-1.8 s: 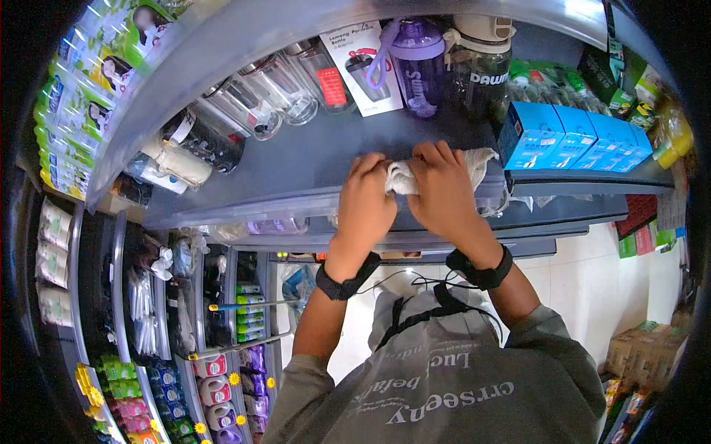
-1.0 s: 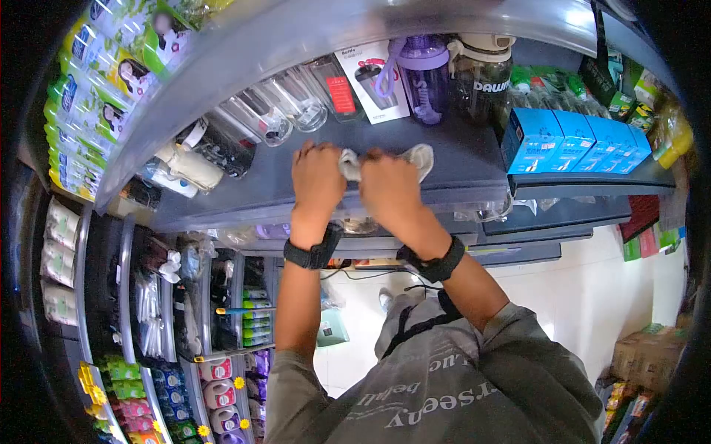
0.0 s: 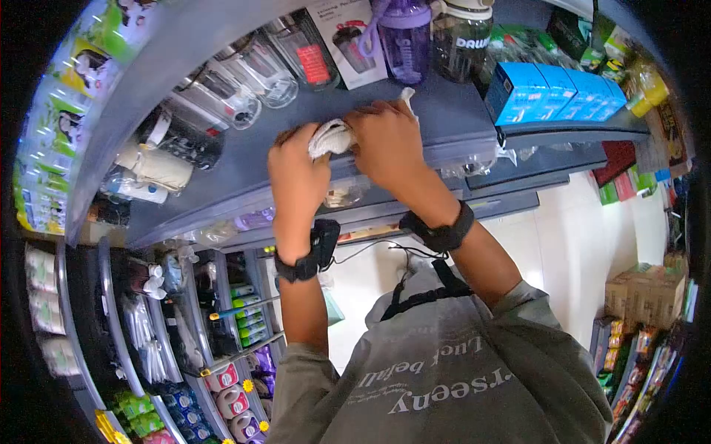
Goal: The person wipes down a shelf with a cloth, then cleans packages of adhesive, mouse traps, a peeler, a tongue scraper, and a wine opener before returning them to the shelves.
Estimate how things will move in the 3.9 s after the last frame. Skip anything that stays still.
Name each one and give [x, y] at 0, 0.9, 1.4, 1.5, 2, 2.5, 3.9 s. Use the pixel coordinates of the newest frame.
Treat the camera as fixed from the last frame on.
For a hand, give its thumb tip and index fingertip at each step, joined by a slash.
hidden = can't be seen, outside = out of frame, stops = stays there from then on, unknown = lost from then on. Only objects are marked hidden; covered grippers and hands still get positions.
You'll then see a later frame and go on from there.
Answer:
white cloth: [342, 133] [486, 247] [595, 214] [598, 218] [610, 232] [610, 236] [655, 225]
left hand: [323, 151]/[321, 128] [485, 256]/[481, 243] [585, 227]/[584, 219] [591, 225]/[590, 217] [606, 241]/[603, 233] [608, 246]/[605, 236] [656, 229]/[653, 220]
right hand: [362, 141]/[354, 128] [517, 264]/[510, 233] [615, 227]/[617, 210] [618, 236]/[618, 225] [623, 230]/[623, 226] [621, 229]/[621, 226] [668, 200]/[667, 214]

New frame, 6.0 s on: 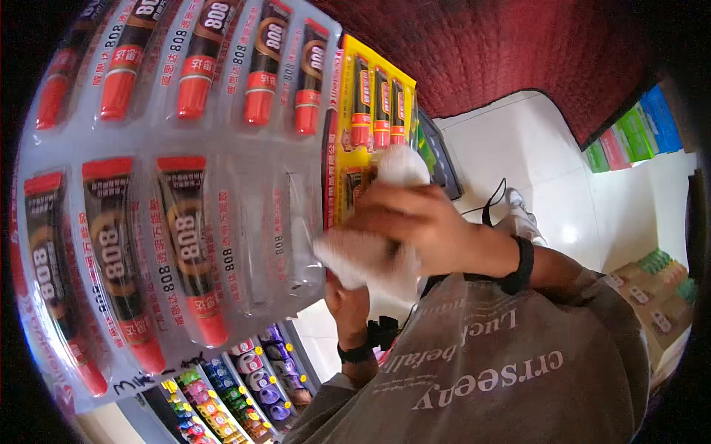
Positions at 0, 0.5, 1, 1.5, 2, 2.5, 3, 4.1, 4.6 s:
white cloth: [375, 250] [368, 194] [394, 159] [406, 159] [421, 166] [436, 162] [439, 170] [434, 167] [438, 157]
yellow blister card of six adhesive tubes: [375, 139] [368, 147] [371, 152] [361, 159] [377, 158] [381, 162] [381, 168] [390, 170] [396, 163]
left hand: [328, 270]/[331, 249] [324, 263]/[322, 237] [336, 266]/[326, 233] [352, 249]/[327, 235] [334, 253]/[338, 240] [354, 254]/[335, 241] [358, 243]/[343, 235] [354, 254]/[333, 248] [355, 252]/[333, 247]
right hand: [382, 244]/[355, 216] [363, 198]/[361, 158] [404, 168]/[398, 143] [418, 169]/[413, 147] [428, 182]/[424, 160] [440, 177]/[434, 155] [446, 185]/[441, 162] [439, 183]/[426, 157] [445, 173]/[430, 147]

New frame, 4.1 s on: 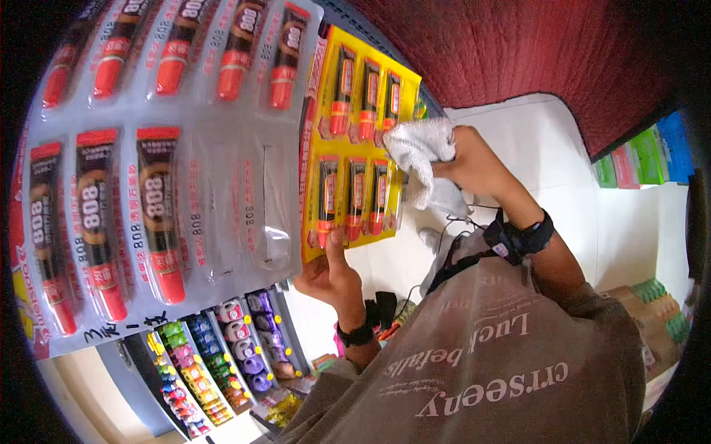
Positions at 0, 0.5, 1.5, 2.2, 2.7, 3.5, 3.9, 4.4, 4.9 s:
white cloth: [422, 153] [427, 143] [296, 277] [159, 209] [111, 259] [128, 211] [168, 345] [152, 326] [83, 354]
yellow blister card of six adhesive tubes: [358, 150] [355, 144] [355, 106] stops
red and grey 808 adhesive display card: [156, 122] [156, 122] [117, 142] [94, 126] [93, 119] [104, 118] [76, 100] stops
left hand: [328, 231]/[310, 223] [328, 229]/[308, 222] [267, 280]/[247, 246] [258, 276]/[238, 251] [266, 269]/[255, 240] [249, 259]/[236, 237] [212, 376]/[182, 341] [145, 338]/[126, 335] [185, 353]/[142, 370]
right hand: [425, 170]/[415, 142] [432, 161]/[420, 132] [314, 252]/[261, 212] [215, 239]/[108, 177] [153, 239]/[61, 201] [147, 227]/[93, 184] [190, 336]/[121, 301] [153, 293]/[134, 241] unknown

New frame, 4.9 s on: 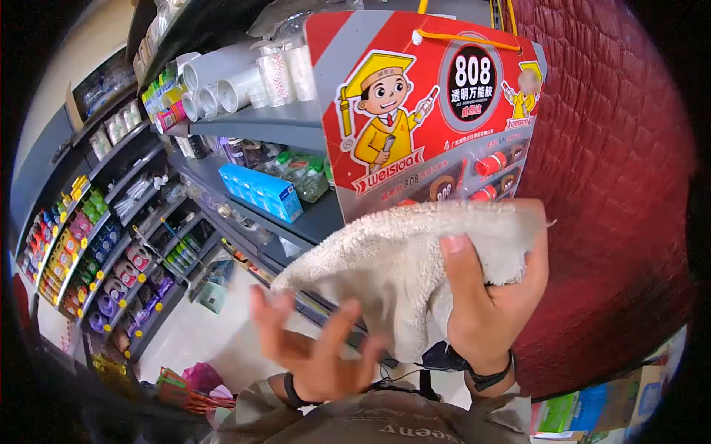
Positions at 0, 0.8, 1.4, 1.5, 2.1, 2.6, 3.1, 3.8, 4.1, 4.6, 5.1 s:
white cloth: [405, 261] [380, 185] [402, 211] [406, 216] [424, 229] [424, 239] [426, 261] [444, 254] [428, 290] [420, 308] [437, 341]
left hand: [362, 317]/[347, 300] [382, 271]/[391, 218] [385, 281]/[392, 223] [390, 278]/[396, 226] [401, 279]/[422, 240] [409, 283]/[426, 248] [417, 304]/[422, 269] [433, 292]/[441, 272] [417, 317]/[421, 296] [416, 338]/[422, 316] [427, 365]/[446, 354]
right hand: [450, 237]/[485, 224] [377, 320]/[434, 237] [423, 259]/[420, 207] [427, 265]/[426, 217] [438, 269]/[455, 230] [428, 284]/[449, 247] [427, 303]/[445, 272] [423, 308]/[443, 280] [424, 322]/[443, 302] [412, 333]/[420, 319] [434, 373]/[436, 369]

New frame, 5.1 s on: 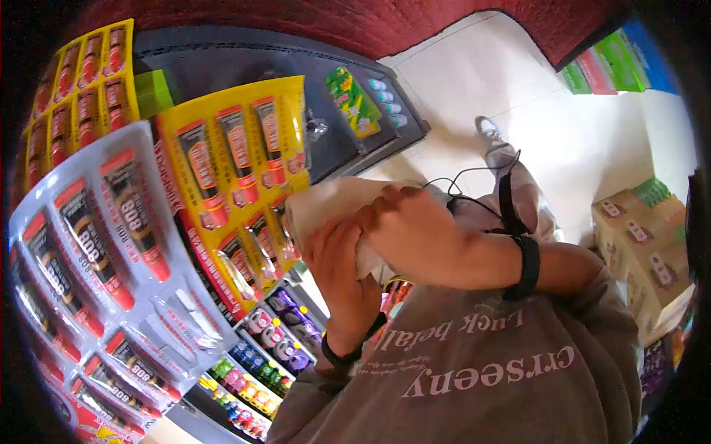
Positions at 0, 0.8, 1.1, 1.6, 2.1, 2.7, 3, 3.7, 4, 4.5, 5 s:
white cloth: [339, 211] [504, 250] [532, 277] [636, 242] hidden hidden hidden hidden hidden hidden hidden
left hand: [360, 260]/[359, 226] [501, 262]/[505, 237] [527, 295]/[533, 272] [630, 247]/[634, 228] unknown
right hand: [390, 239]/[388, 228] [523, 246]/[519, 234] [548, 272]/[541, 260] [650, 236]/[647, 229] unknown

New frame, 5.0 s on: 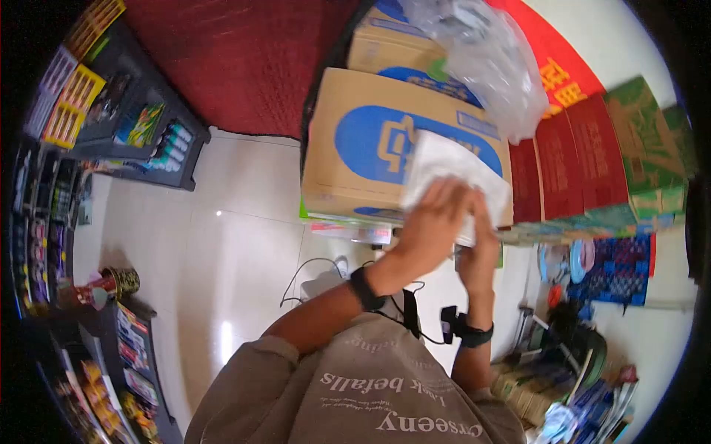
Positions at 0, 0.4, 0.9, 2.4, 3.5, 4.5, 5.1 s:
white cloth: [455, 178] [387, 160] [451, 178] [402, 177] [437, 187] [427, 223] [387, 214]
left hand: [452, 218]/[462, 188] [379, 208]/[393, 169] [457, 222]/[461, 195] [392, 216]/[394, 185] [399, 227]/[419, 202] [402, 239]/[422, 233] [344, 229]/[377, 224]
right hand: [469, 238]/[469, 193] [413, 228]/[409, 171] [468, 237]/[470, 193] [407, 223]/[410, 193] [431, 230]/[450, 207] [400, 243]/[429, 231] [366, 229]/[390, 223]

